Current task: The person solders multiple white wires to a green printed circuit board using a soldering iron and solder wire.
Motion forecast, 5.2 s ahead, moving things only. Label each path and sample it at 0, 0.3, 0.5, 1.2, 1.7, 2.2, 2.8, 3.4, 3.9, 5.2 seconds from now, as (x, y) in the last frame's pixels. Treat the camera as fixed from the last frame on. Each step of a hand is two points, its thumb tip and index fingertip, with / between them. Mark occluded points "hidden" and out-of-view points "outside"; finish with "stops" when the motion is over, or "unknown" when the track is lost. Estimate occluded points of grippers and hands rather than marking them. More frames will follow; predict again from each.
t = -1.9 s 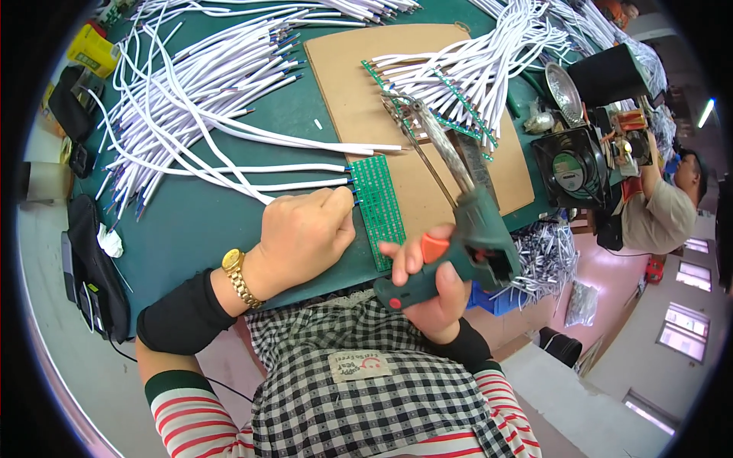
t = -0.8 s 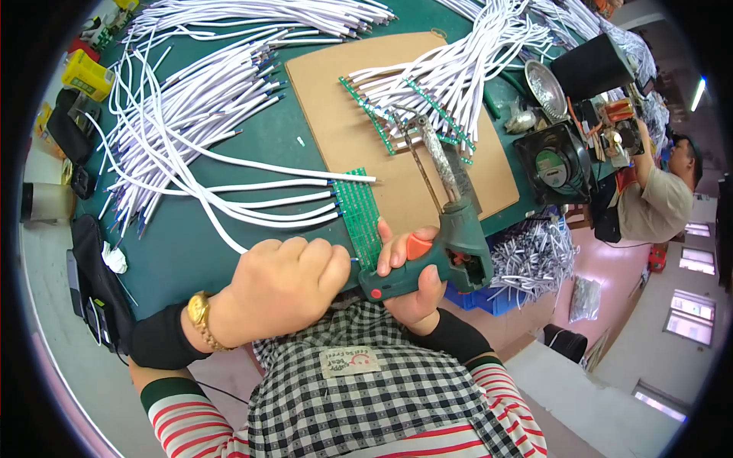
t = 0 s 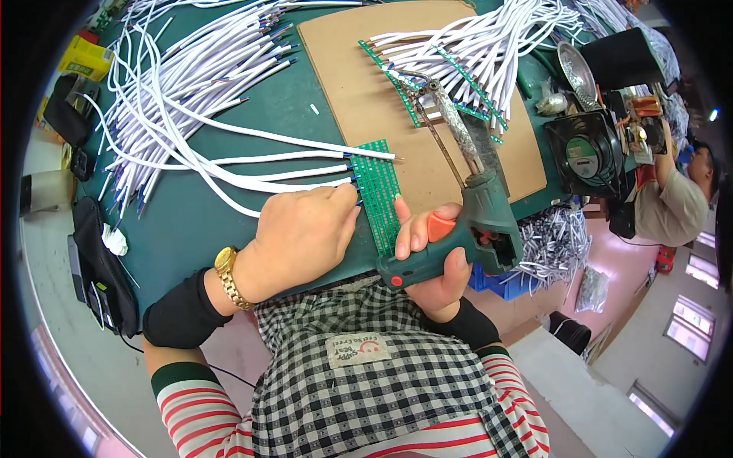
green soldering gun: (483, 204) (484, 202) (481, 198) (484, 204) (462, 298) (457, 299) (460, 301) (485, 214) (466, 300) (485, 206)
right hand: (466, 257)/(439, 206) (466, 257)/(438, 205) (465, 254)/(437, 204) (461, 261)/(437, 212) (425, 322)/(426, 296) (429, 316)/(433, 301) (430, 318)/(433, 303) (469, 262)/(439, 225) (424, 320)/(427, 295) (475, 257)/(435, 221)

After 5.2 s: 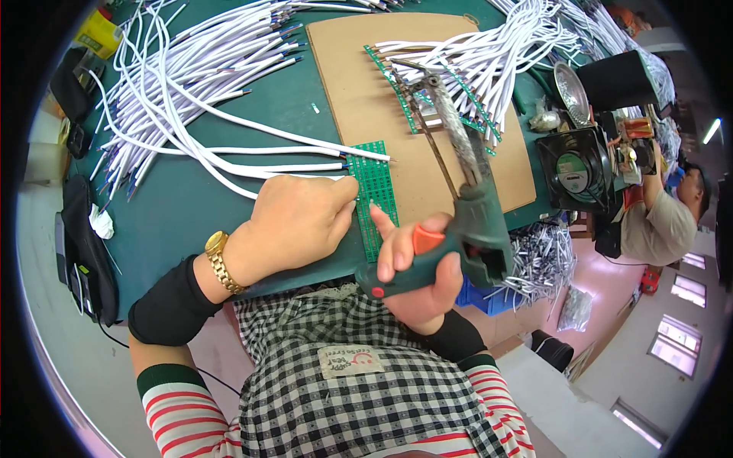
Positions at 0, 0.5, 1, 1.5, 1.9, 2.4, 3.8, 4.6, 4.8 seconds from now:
green soldering gun: (478, 212) (480, 210) (480, 212) (480, 210) (481, 208) (478, 206) (448, 317) (454, 326) (475, 328)
white wire: (237, 120) (236, 122) (182, 183) (179, 184) (185, 183) (184, 183) (191, 185) stops
left hand: (348, 206)/(334, 206) (370, 155)/(371, 139) (332, 235)/(318, 233) (336, 230)/(322, 230) (343, 229)/(326, 230) stops

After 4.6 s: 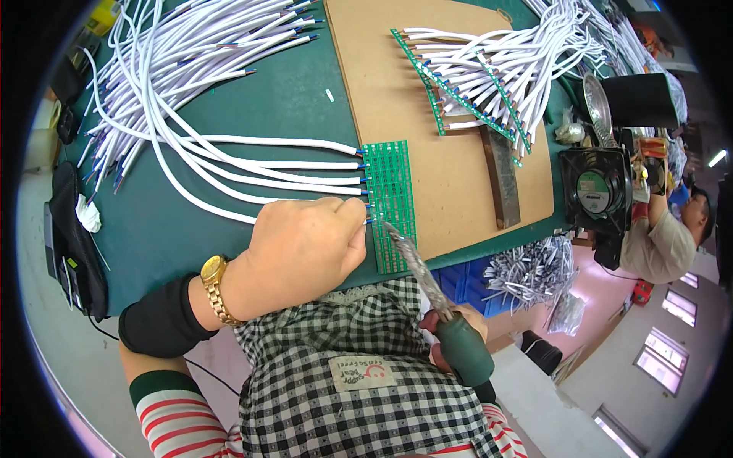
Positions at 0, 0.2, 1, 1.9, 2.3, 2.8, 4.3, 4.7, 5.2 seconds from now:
green soldering gun: (457, 335) (478, 339) (491, 198) (503, 218) (498, 228) (505, 220) (508, 231) stops
white wire: (179, 189) (175, 191) (163, 186) (192, 167) stops
pair of white wires: hidden hidden hidden outside hidden (146, 178) (148, 183) (152, 181) (159, 186)
left hand: (353, 230)/(338, 233) (353, 231)/(338, 232) (355, 229)/(339, 228) outside unknown
right hand: (423, 341)/(427, 326) (430, 345)/(435, 329) (464, 257)/(445, 213) (471, 261)/(460, 216) (463, 265)/(457, 223) (467, 270)/(459, 218) (464, 277)/(461, 225) stops

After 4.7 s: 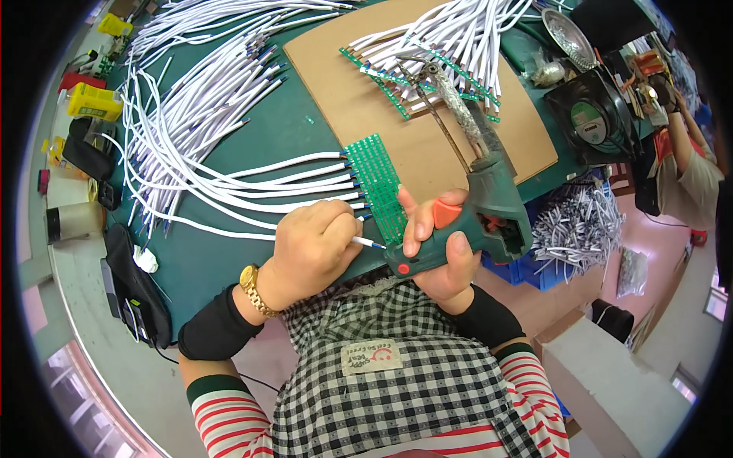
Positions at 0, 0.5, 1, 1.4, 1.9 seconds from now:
green soldering gun: (491, 185) (492, 187) (511, 267) (486, 309) (477, 308)
pair of white wires: (192, 216) (199, 220) (205, 217) stops
right hand: (458, 242)/(444, 193) (460, 239)/(447, 189) (461, 300)/(470, 261) (465, 319)/(461, 313) (456, 317)/(457, 311)

